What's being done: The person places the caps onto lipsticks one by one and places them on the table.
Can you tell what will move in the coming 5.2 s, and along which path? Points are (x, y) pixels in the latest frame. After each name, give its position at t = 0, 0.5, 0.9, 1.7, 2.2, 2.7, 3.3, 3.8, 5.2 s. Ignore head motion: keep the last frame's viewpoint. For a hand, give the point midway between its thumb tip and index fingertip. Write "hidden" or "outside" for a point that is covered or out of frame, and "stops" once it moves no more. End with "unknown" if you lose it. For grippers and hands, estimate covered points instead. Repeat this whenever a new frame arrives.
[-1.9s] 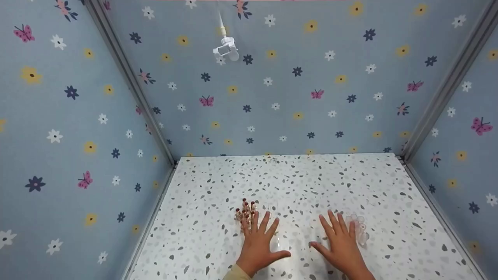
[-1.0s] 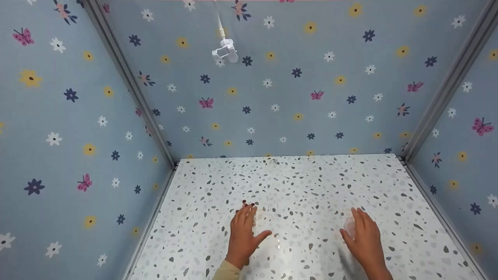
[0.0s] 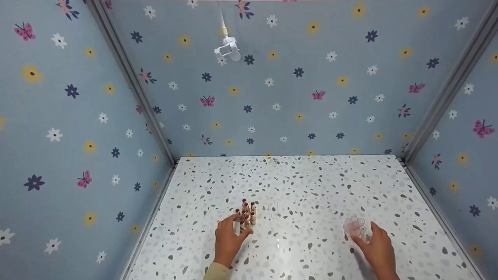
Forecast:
small red lipstick: (243, 226) (243, 226) (243, 226) (243, 226) (243, 226) (242, 226) (247, 225) (268, 232) (288, 243)
clear lipstick cap: hidden hidden (363, 238) (369, 236) (364, 231) (353, 229) (346, 226) (331, 223) (296, 235)
left hand: (239, 218) (239, 219) (239, 220) (240, 220) (241, 221) (239, 222) (247, 222) (265, 230) (285, 242)
right hand: (356, 226) (355, 231) (356, 235) (364, 236) (358, 230) (348, 228) (337, 224) (323, 222) (286, 233)

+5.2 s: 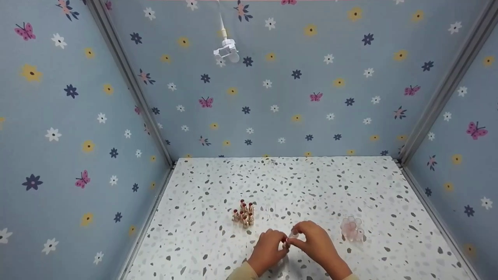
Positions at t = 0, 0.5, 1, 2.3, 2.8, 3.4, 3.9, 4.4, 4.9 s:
small red lipstick: (286, 243) (286, 243) (286, 242) (296, 220) (302, 209) (305, 204) (308, 204) stops
clear lipstick cap: (293, 235) (292, 237) (290, 238) (297, 216) (303, 205) (306, 200) (309, 200) stops
left hand: (283, 242) (283, 241) (283, 240) (291, 218) (297, 206) (299, 202) (302, 203) (303, 203) (296, 203)
right hand: (284, 233) (282, 234) (282, 237) (304, 224) (308, 224) (312, 224) (315, 224) (316, 224) (322, 226)

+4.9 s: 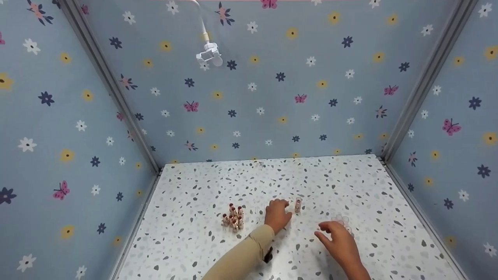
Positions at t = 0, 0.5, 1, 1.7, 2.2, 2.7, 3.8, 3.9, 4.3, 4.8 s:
small red lipstick: hidden hidden hidden (231, 223) (232, 224) (232, 223) (233, 224) (232, 223) (233, 224) (241, 226)
clear lipstick cap: hidden hidden hidden hidden (347, 228) (347, 229) (347, 221) (347, 221) (344, 220) (337, 218)
left hand: (284, 205) (274, 219) (252, 225) (231, 224) (228, 225) (229, 223) (232, 224) (232, 224) (232, 225) (239, 226)
right hand: (310, 226) (316, 225) (323, 219) (336, 225) (340, 225) (341, 228) (342, 220) (341, 219) (338, 217) (332, 215)

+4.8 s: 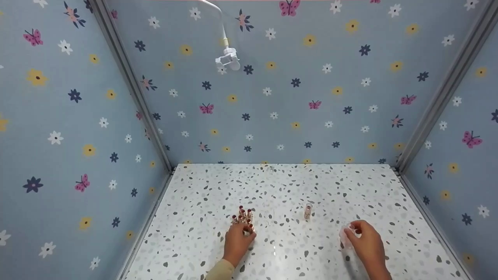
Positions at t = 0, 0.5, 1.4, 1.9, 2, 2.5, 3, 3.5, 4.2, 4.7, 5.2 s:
small red lipstick: (251, 229) (269, 232) (290, 239) (295, 241) (295, 240) (296, 242) (296, 242) (296, 241) (296, 235) (294, 219) (292, 210)
clear lipstick cap: (349, 227) (340, 225) (310, 224) (300, 229) (300, 229) (298, 233) (298, 236) (298, 236) (296, 230) (294, 215) (292, 205)
left hand: (248, 229) (266, 231) (286, 239) (290, 240) (291, 240) (292, 239) (293, 239) (293, 238) (291, 233) (290, 220) (288, 209)
right hand: (343, 223) (332, 221) (302, 220) (294, 226) (294, 226) (292, 228) (291, 231) (291, 233) (302, 231) (308, 230) (311, 231)

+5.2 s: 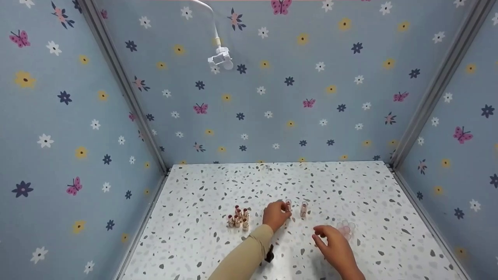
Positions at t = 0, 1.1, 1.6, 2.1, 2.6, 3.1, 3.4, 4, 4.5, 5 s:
left hand: (284, 207) (286, 210) (276, 217) (252, 233) (233, 235) (233, 238) (233, 238) (232, 236) (229, 229) (227, 222)
right hand: (306, 229) (308, 228) (308, 229) (313, 229) (324, 232) (339, 226) (339, 227) (341, 230) (341, 232) (342, 236)

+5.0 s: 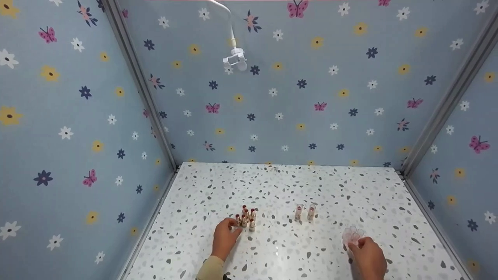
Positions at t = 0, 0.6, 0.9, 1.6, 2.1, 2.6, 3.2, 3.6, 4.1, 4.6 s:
small red lipstick: (238, 220) (238, 219) (238, 219) (237, 219) (232, 212) (251, 213) (278, 231) (286, 234) (294, 240) (295, 241)
clear lipstick cap: (354, 242) (356, 242) (355, 238) (343, 236) (339, 235) (335, 233) (322, 234) (313, 235) (303, 234) (299, 234)
left hand: (234, 222) (234, 218) (233, 216) (235, 216) (231, 211) (250, 212) (274, 231) (283, 235) (290, 239) (292, 240)
right hand: (349, 241) (352, 241) (349, 237) (335, 234) (331, 232) (328, 230) (312, 230) (303, 232) (297, 231) (293, 231)

